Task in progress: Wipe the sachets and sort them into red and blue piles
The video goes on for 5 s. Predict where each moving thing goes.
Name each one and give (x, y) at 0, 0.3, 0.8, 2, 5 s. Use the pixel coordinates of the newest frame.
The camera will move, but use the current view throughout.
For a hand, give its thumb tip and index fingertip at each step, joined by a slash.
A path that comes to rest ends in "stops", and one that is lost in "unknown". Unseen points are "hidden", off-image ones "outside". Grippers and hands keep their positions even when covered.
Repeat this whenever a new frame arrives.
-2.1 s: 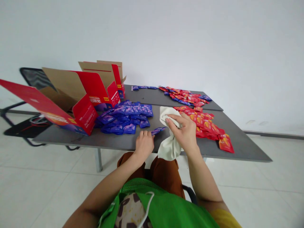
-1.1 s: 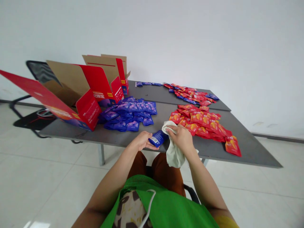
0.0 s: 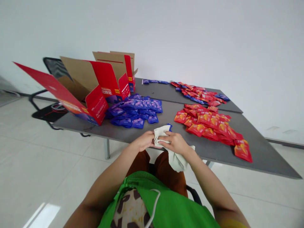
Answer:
white wiping cloth: (170, 148) (177, 148) (178, 145) (177, 149) (183, 127)
blue sachet: (168, 127) (162, 135) (165, 132) (120, 100) hidden
blue sachet: (146, 82) (146, 82) (146, 82) (146, 82) (167, 94)
left hand: (161, 136)/(164, 136) (164, 139)/(164, 139) (163, 143)/(167, 136) (122, 102)/(124, 101) (173, 81)/(169, 87)
right hand: (160, 141)/(158, 137) (169, 130)/(171, 128) (176, 135)/(175, 127) (176, 131)/(176, 129) (185, 133)/(184, 128)

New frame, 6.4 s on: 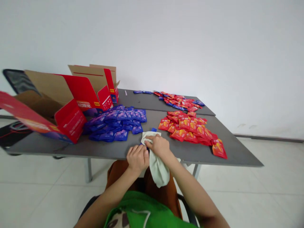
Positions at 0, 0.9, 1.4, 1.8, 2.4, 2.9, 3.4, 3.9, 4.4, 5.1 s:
white wiping cloth: (157, 160) (160, 157) (158, 152) (161, 155) (161, 155) (165, 151) (153, 152) (165, 163) (154, 159) (148, 158)
blue sachet: (152, 132) (146, 144) (150, 131) (147, 142) (147, 142) (148, 134) (149, 139) (149, 145) (157, 141) (160, 139)
left hand: (147, 150)/(147, 153) (146, 151)/(147, 152) (147, 151)/(147, 153) (147, 151)/(147, 152) (148, 150)/(147, 153) (146, 143)/(144, 138) (141, 149)/(141, 146) (140, 148)/(141, 147) (141, 148)/(141, 148) (140, 150)/(142, 150)
right hand: (146, 141)/(148, 136) (148, 135)/(150, 132) (147, 145)/(146, 141) (149, 132)/(152, 130) (151, 135)/(153, 131) (164, 139)/(164, 134) (148, 149)/(148, 144) (158, 140)/(160, 139) (146, 147)/(148, 144) (143, 144)/(146, 144)

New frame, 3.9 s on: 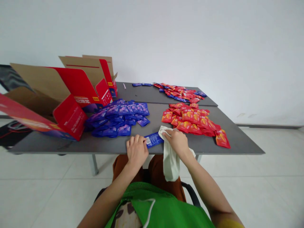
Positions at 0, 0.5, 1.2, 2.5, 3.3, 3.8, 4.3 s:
white wiping cloth: (170, 156) (159, 152) (154, 152) (170, 150) (169, 151) (160, 149) (165, 141)
blue sachet: (153, 139) (161, 135) (164, 133) (155, 132) (96, 109) hidden hidden
left hand: (145, 142)/(145, 141) (145, 143)/(145, 142) (144, 144)/(146, 145) (148, 139)/(146, 141) (99, 110)/(96, 111) (105, 107)/(102, 110) (131, 91)/(130, 95)
right hand: (162, 134)/(164, 132) (151, 141)/(152, 138) (147, 138)/(150, 139) (170, 136)/(171, 135) (170, 136)/(171, 136) (160, 131)/(159, 128) (159, 128)/(158, 120)

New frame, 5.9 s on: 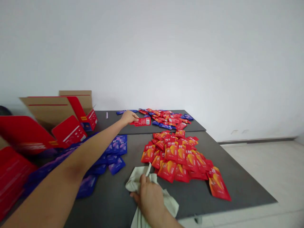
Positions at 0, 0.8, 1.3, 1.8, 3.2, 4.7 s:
white wiping cloth: (145, 193) (137, 226) outside (136, 218) outside (142, 211)
red sachet: hidden (124, 203) (121, 179) (122, 177) (119, 183) (125, 189)
right hand: (135, 197)/(141, 184) (144, 190)/(141, 177) (135, 201)/(136, 190) (124, 191)/(131, 179) (131, 202)/(135, 191) (130, 170)/(132, 162)

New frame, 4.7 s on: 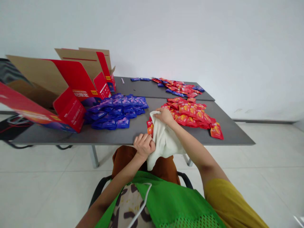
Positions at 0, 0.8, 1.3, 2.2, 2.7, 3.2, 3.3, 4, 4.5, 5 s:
white wiping cloth: (162, 139) (164, 141) (171, 132) (159, 141) (153, 138) (149, 139) (148, 141) (147, 143) (153, 145) (151, 144)
red sachet: (150, 128) (149, 128) (145, 123) (145, 128) (142, 128) (157, 125) (157, 125) (156, 123) (134, 114) (170, 98)
left hand: (149, 140)/(151, 142) (151, 138)/(151, 135) (148, 129)/(147, 121) (142, 126)/(146, 126) (142, 128)/(144, 127) (144, 124)/(145, 127) (144, 125)/(144, 127) (145, 125)/(143, 126) (129, 116)/(128, 116) (171, 100)/(175, 97)
right hand: (154, 116)/(155, 113) (155, 113)/(155, 113) (186, 114)/(177, 113) (152, 124)/(153, 119) (147, 129)/(146, 122) (143, 133)/(141, 122) (143, 135)/(141, 125) (142, 132)/(142, 123) (151, 130)/(151, 125) (150, 129)/(152, 123)

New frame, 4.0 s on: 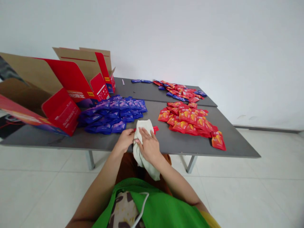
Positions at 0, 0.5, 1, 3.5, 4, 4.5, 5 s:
white wiping cloth: (144, 149) (150, 152) (148, 150) (152, 147) (157, 147) (168, 145) (152, 149)
red sachet: (154, 130) (131, 119) (171, 103) hidden hidden hidden hidden
blue sachet: (162, 88) (162, 88) (162, 88) (162, 88) (161, 97) (159, 111) (140, 140)
left hand: (142, 132)/(140, 133) (124, 123)/(123, 123) (171, 106)/(175, 103) (171, 91)/(164, 91) unknown
right hand: (137, 140)/(138, 129) (147, 137)/(149, 132) (147, 137)/(149, 130) unknown

